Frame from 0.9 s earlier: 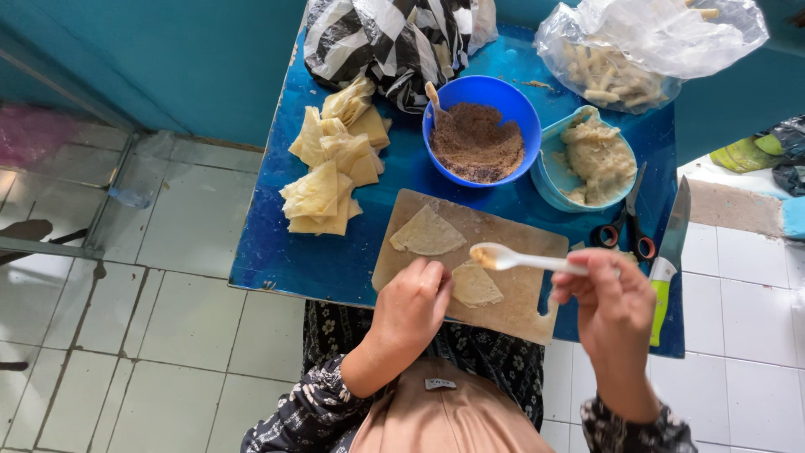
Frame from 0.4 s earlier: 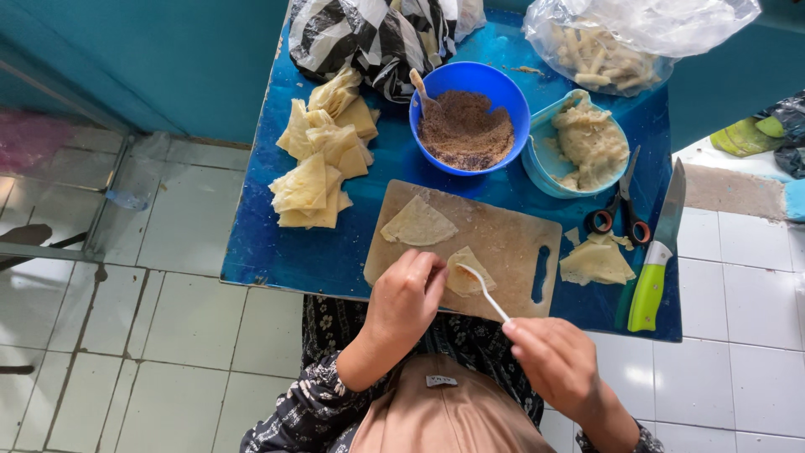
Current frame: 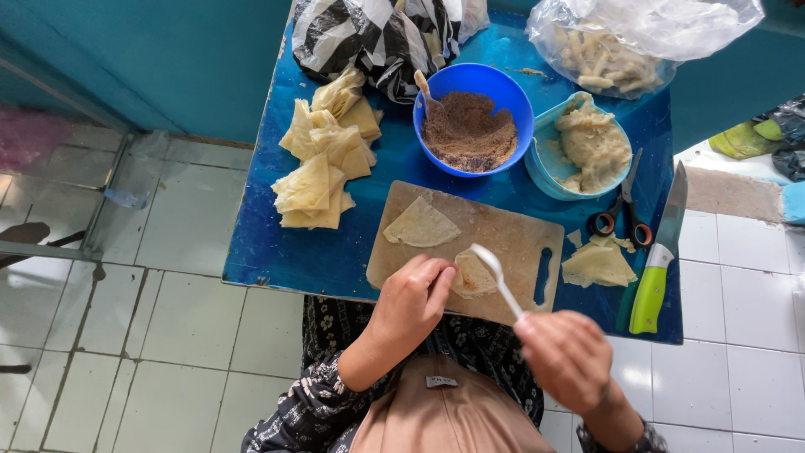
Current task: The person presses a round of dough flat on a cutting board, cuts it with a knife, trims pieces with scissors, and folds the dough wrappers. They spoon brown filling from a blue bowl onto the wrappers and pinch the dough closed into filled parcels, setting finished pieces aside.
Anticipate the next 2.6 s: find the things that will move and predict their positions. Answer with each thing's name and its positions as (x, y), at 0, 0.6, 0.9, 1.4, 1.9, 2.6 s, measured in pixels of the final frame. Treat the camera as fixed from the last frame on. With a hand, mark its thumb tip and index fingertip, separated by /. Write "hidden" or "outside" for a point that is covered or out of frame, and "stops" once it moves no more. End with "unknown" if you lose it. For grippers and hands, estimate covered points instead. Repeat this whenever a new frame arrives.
white plastic spoon: (502, 284) (486, 137) stops
right hand: (521, 340)/(520, 325) (519, 162)/(526, 162) (485, 283)/(497, 281) (473, 276)/(477, 266) (477, 295)/(472, 273) (478, 301)/(471, 275)

